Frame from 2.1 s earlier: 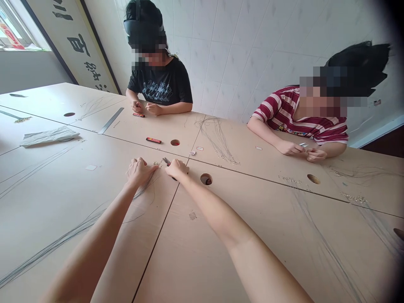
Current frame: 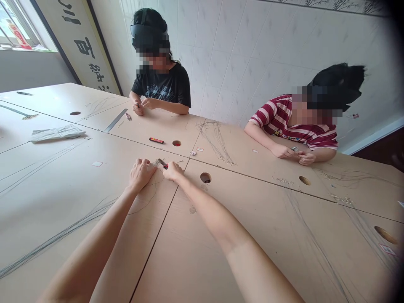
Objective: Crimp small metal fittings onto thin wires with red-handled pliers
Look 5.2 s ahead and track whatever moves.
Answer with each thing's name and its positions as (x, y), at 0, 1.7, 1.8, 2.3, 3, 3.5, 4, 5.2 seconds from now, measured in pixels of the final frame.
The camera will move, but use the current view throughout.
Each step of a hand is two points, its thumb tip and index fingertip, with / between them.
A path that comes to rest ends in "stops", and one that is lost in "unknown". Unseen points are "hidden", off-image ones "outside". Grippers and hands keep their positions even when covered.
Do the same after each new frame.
red-handled pliers: (164, 165) (177, 168) (177, 169) (165, 174) (173, 168) (208, 147) hidden (298, 186)
left hand: (156, 167)/(151, 163) (159, 183)/(156, 187) (157, 179)/(155, 184) (156, 175)/(156, 179) (156, 186)/(154, 175) (156, 185)/(154, 175) unknown
right hand: (162, 169)/(166, 167) (170, 168)/(172, 167) (168, 168)/(171, 168) (153, 169)/(155, 171) (163, 160)/(164, 161) (195, 136)/(198, 142) unknown

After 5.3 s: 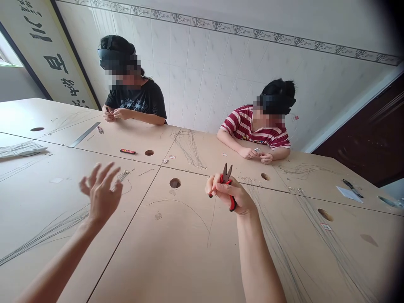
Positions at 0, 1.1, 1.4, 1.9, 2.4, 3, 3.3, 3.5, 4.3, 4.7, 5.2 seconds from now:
red-handled pliers: (225, 183) (225, 185) (225, 188) (223, 190) (225, 188) (225, 188) (223, 189) stops
left hand: (121, 179)/(122, 168) (199, 178)/(199, 186) (201, 180)/(200, 190) (204, 184)/(201, 198) (207, 188)/(207, 194) (203, 188)/(204, 194) (198, 186)/(200, 195) (199, 185)/(200, 195) (197, 179)/(197, 184) (201, 184)/(200, 193) (202, 182)/(201, 194)
right hand: (216, 184)/(217, 192) (210, 181)/(206, 181) (209, 184)/(207, 183) (208, 185)/(208, 194) (210, 183)/(210, 192) (210, 182)/(210, 192) (208, 185)/(209, 195) (204, 187)/(204, 196) (206, 185)/(207, 193) (208, 184)/(209, 194) (206, 185)/(205, 195)

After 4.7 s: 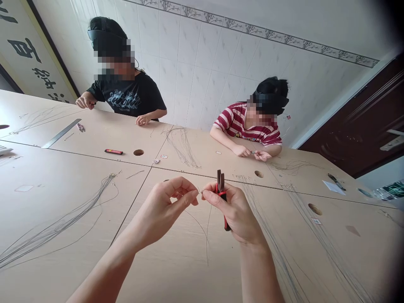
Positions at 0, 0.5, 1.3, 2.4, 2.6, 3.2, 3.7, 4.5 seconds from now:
red-handled pliers: (222, 194) (221, 195) (226, 196) (227, 197) (224, 198) (215, 201) stops
single thin wire with fitting: (207, 237) (208, 237) (205, 234) (206, 234) (203, 234) (203, 236) (201, 236) (197, 240)
right hand: (204, 191)/(206, 202) (202, 192)/(202, 204) (208, 193)/(206, 190) (210, 192)/(212, 200) (209, 193)/(210, 198) (203, 197)/(207, 205) (201, 194)/(205, 201) (205, 199)/(207, 205)

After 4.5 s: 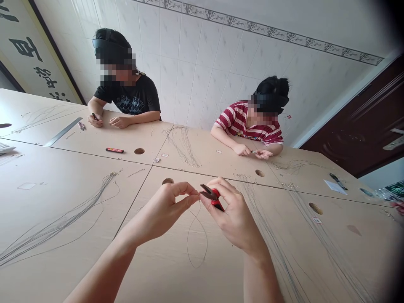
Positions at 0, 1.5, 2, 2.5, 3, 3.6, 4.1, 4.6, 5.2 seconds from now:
red-handled pliers: (214, 199) (225, 193) (222, 193) (218, 201) (221, 200) (222, 199) (226, 197) (222, 197) (222, 197)
single thin wire with fitting: (197, 237) (178, 244) (178, 244) (174, 242) (174, 242) (174, 241) (179, 244) (179, 241) (180, 240)
left hand: (197, 194)/(198, 205) (199, 191)/(197, 201) (200, 189)/(196, 200) (195, 204)/(192, 212) (195, 195)/(193, 207) (197, 196)/(196, 204) (194, 198)/(197, 206) (194, 196)/(199, 202) (194, 195)/(199, 202)
right hand: (205, 197)/(207, 204) (206, 189)/(208, 195) (204, 190)/(205, 193) (204, 197)/(205, 202) (205, 196)/(212, 205) stops

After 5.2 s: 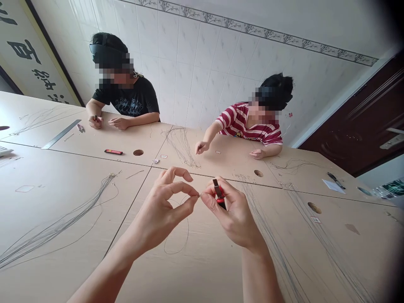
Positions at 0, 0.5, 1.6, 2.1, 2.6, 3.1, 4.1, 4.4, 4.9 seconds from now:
left hand: (192, 196)/(197, 203) (192, 196)/(196, 204) (193, 194)/(196, 202) (188, 189)/(191, 193) (193, 194)/(196, 198) (196, 196)/(197, 195) (192, 190)/(191, 203) (194, 194)/(192, 201) (194, 194)/(192, 200)

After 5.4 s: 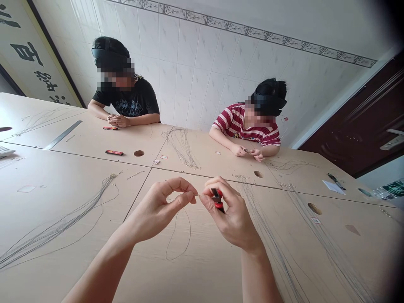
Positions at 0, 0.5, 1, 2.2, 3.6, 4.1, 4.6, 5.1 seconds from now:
red-handled pliers: (217, 202) (216, 202) (216, 203) (218, 200) (239, 189) (235, 191) (223, 198) (225, 205)
single thin wire with fitting: (180, 236) (179, 236) (179, 236) (180, 234) (195, 245) (201, 254) (180, 186) (188, 193)
left hand: (192, 191)/(193, 200) (195, 193)/(193, 201) (193, 193)/(191, 203) (193, 188)/(194, 200) (211, 201)/(216, 230) (204, 209)/(184, 239) (117, 145)/(127, 139) (181, 152)/(196, 160)
right hand: (203, 198)/(206, 203) (202, 198)/(207, 204) (201, 200)/(205, 204) (201, 196)/(207, 203) (229, 177)/(228, 185) (230, 175)/(230, 182) (214, 185)/(214, 193) (210, 194)/(208, 204)

